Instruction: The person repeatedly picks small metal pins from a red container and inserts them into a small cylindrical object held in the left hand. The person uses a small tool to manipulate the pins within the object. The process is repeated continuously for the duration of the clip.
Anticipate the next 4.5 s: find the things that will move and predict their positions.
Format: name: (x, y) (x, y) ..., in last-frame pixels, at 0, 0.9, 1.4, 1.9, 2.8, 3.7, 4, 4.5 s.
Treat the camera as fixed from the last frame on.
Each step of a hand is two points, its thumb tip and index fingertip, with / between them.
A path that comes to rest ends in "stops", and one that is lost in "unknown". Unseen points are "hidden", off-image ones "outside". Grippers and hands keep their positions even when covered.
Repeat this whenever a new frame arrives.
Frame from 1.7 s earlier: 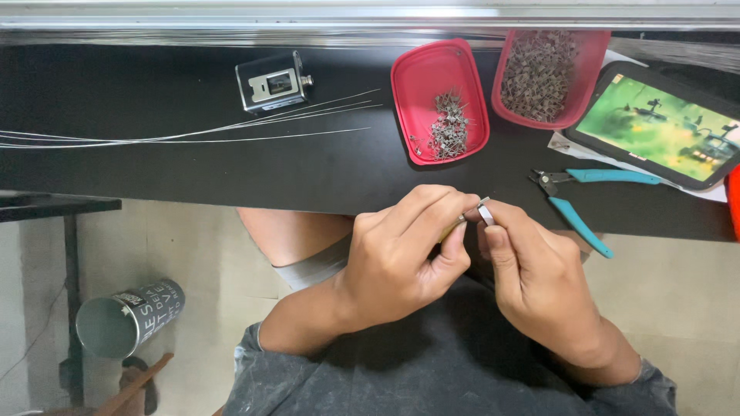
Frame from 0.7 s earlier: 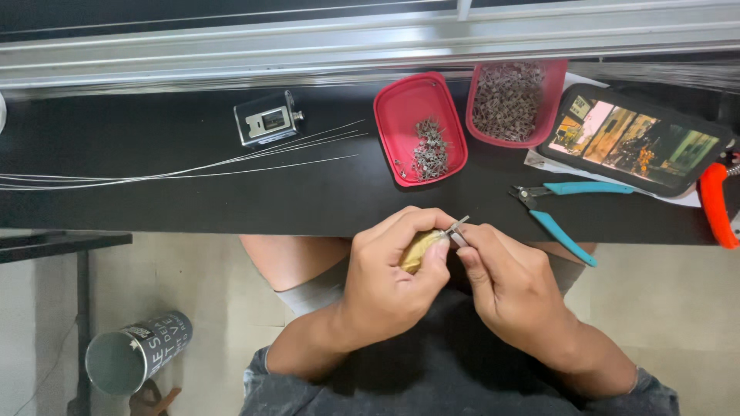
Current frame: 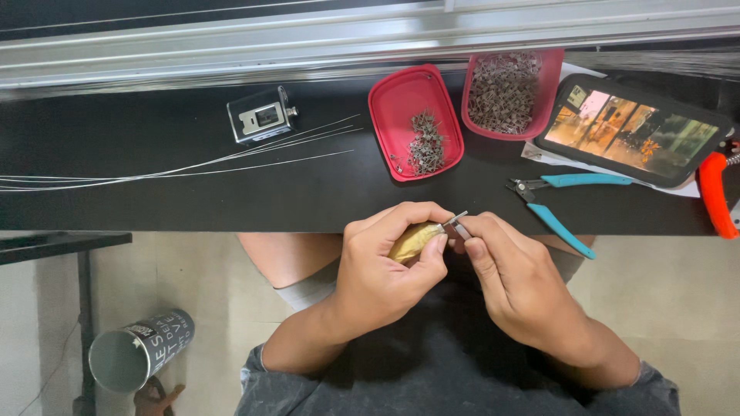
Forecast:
wooden-handled looping tool: (417, 239) (424, 208) (378, 129) (401, 119) (416, 234) (407, 241) (407, 246) (409, 233)
dark flat-nose pliers: (464, 232) (488, 226) (471, 237) (462, 239) (526, 208) (472, 229) (460, 234) (461, 228)
left hand: (437, 239)/(447, 220) (444, 206)/(455, 189) (385, 139)/(395, 111) (405, 123)/(386, 136) (461, 230)/(459, 204) (426, 234)/(438, 215) (429, 238)/(435, 221) (418, 228)/(431, 210)
right hand: (470, 243)/(450, 236) (492, 237)/(472, 234) (477, 248)/(458, 242) (467, 252)/(452, 245) (481, 205)/(477, 205) (474, 245)/(461, 214) (467, 244)/(455, 221) (467, 241)/(451, 230)

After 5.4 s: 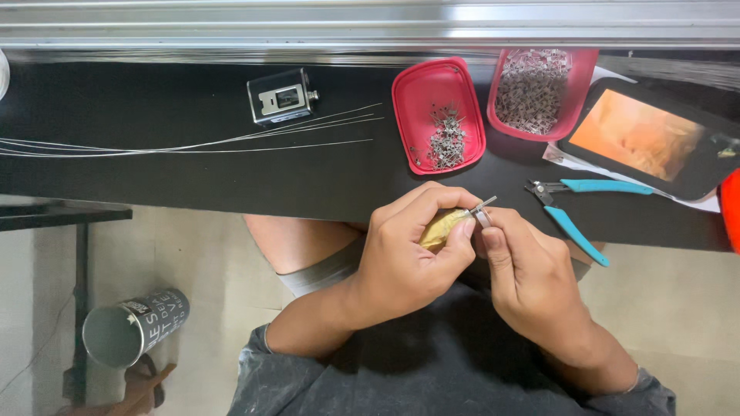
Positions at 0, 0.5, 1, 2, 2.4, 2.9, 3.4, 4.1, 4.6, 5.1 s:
wooden-handled looping tool: (444, 226) (443, 229) (441, 228) (447, 224) (444, 211) (431, 103) (422, 168) (449, 251) (443, 236) (439, 237)
dark flat-nose pliers: (482, 220) (482, 221) (483, 220) (489, 222) (496, 220) (489, 231) (551, 244) (564, 234) (530, 222) (487, 228)
left hand: (464, 222)/(474, 207) (464, 224)/(475, 208) (462, 228)/(470, 207) (470, 222)/(479, 207) (469, 207)/(478, 191) (435, 110)/(419, 113) (463, 166)/(465, 160) (483, 250)/(505, 229) (468, 236)/(480, 219) (459, 234)/(474, 215)
right hand: (493, 235)/(478, 224) (490, 232)/(477, 234) (492, 231)/(474, 231) (498, 232)/(484, 222) (506, 231)/(486, 236) (494, 244)/(476, 247) (496, 220)/(509, 218) (516, 226)/(515, 228) (494, 253)/(505, 198) (492, 242)/(476, 226)

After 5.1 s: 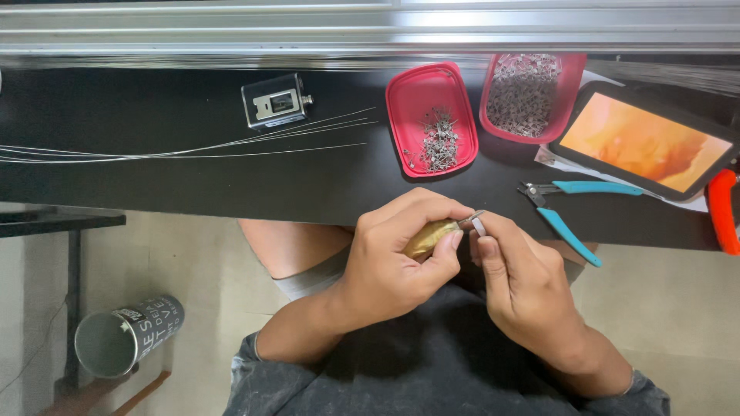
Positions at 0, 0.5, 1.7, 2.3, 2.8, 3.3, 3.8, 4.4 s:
wooden-handled looping tool: (432, 237) (425, 231) (438, 236) (431, 212) (420, 115) (413, 116) (427, 123) (407, 138)
dark flat-nose pliers: (480, 228) (478, 231) (477, 228) (509, 215) (495, 222) (491, 225) (488, 225) (503, 216)
left hand: (452, 233)/(466, 215) (447, 223)/(459, 209) (457, 233)/(465, 215) (457, 211)/(467, 195) (427, 122)/(415, 120) (421, 121)/(414, 117) (426, 130)/(419, 131) (422, 134)/(429, 120)
right hand: (485, 242)/(469, 226) (485, 244)/(470, 222) (484, 243)/(470, 234) (514, 226)/(491, 226) (503, 234)/(479, 233) (499, 236)/(475, 235) (497, 235)/(472, 235) (479, 222)/(479, 220)

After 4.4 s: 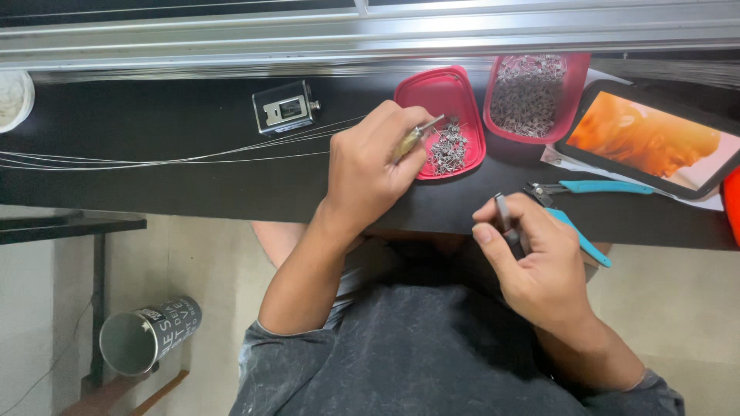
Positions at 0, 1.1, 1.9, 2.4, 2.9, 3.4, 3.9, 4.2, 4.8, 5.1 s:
wooden-handled looping tool: (408, 142) (421, 208) (437, 241) (440, 240) (430, 235) (425, 232) (426, 235) (431, 236) (432, 234) (457, 188)
dark flat-nose pliers: (505, 217) (533, 190) (542, 222) (542, 212) (482, 228) (486, 229) (468, 230) (471, 228) (477, 225) (545, 215)
left hand: (424, 138)/(429, 124) (461, 211)/(463, 183) (464, 243)/(481, 222) (466, 240)/(480, 223) (452, 231)/(466, 216) (443, 224)/(454, 208) (443, 228)/(454, 215) (449, 232)/(457, 214) (453, 232)/(458, 213) (474, 189)/(491, 169)
right hand: (482, 223)/(482, 222) (482, 199)/(486, 187) (494, 221)/(492, 220) (488, 225)/(503, 202) (489, 241)/(474, 221) (491, 239)/(472, 227) (476, 243)/(464, 233) (480, 240)/(469, 239) (489, 238)/(472, 235) (550, 224)/(521, 225)

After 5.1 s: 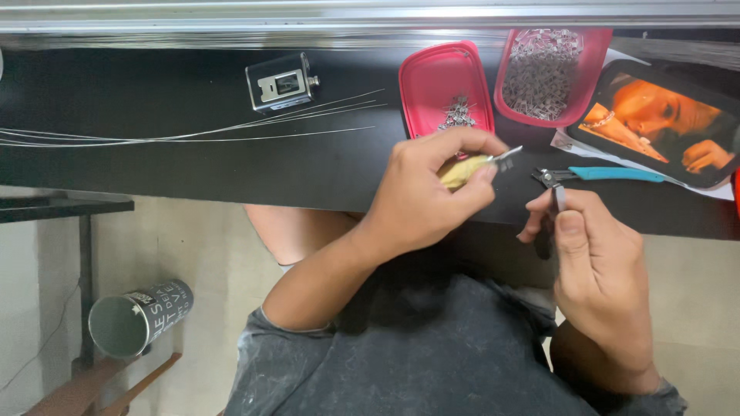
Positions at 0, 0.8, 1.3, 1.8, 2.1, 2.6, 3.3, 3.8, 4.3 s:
wooden-handled looping tool: (467, 171) (471, 231) (459, 236) (449, 228) (438, 230) (462, 220) (436, 230) (448, 230) (438, 219)
dark flat-nose pliers: (558, 201) (539, 207) (584, 211) (548, 208) (494, 219) (488, 219) (475, 221) (483, 220) (495, 213)
small bent metal pin: hidden hidden (514, 207) (497, 208) (484, 208) (478, 210) (470, 211) (479, 213) (477, 205)
left hand: (485, 172)/(504, 150) (473, 208)/(483, 216) (491, 233)/(509, 202) (474, 224)/(494, 202) (462, 223)/(478, 207) (459, 222)/(478, 202) (454, 223)/(467, 211) (466, 227)/(472, 208) (460, 219)/(468, 200)
right hand: (565, 210)/(530, 211) (499, 221)/(505, 211) (519, 208)/(524, 205) (497, 225)/(523, 179) (502, 234)/(486, 210) (497, 230)/(478, 225) (483, 235)/(473, 225) (493, 232)/(479, 227) (505, 223)/(483, 221)

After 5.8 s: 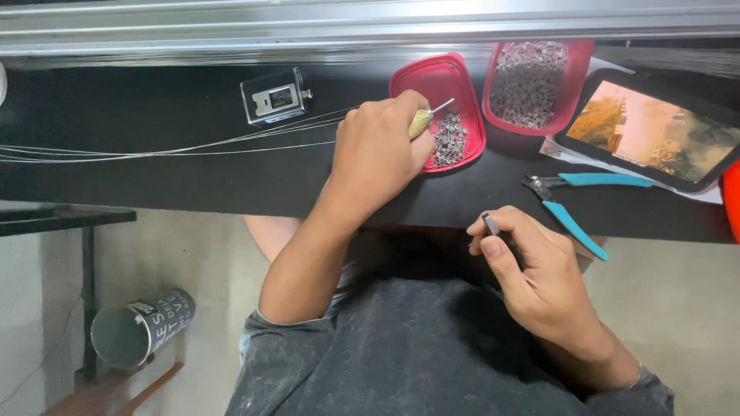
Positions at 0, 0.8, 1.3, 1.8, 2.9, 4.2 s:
wooden-handled looping tool: (420, 122) (403, 126) (380, 137) (390, 170) (416, 217) (424, 238)
dark flat-nose pliers: (491, 225) (485, 228) (477, 219) (485, 146) (502, 191) (465, 228)
left hand: (423, 133)/(418, 116) (416, 122)/(418, 120) (404, 123)/(403, 130) (423, 156)/(425, 156) (445, 208)/(456, 188) (442, 231)/(453, 216)
right hand: (490, 237)/(474, 237) (479, 240)/(471, 238) (461, 226)/(457, 222) (445, 157)/(443, 155) (479, 217)/(490, 165) (472, 243)/(464, 234)

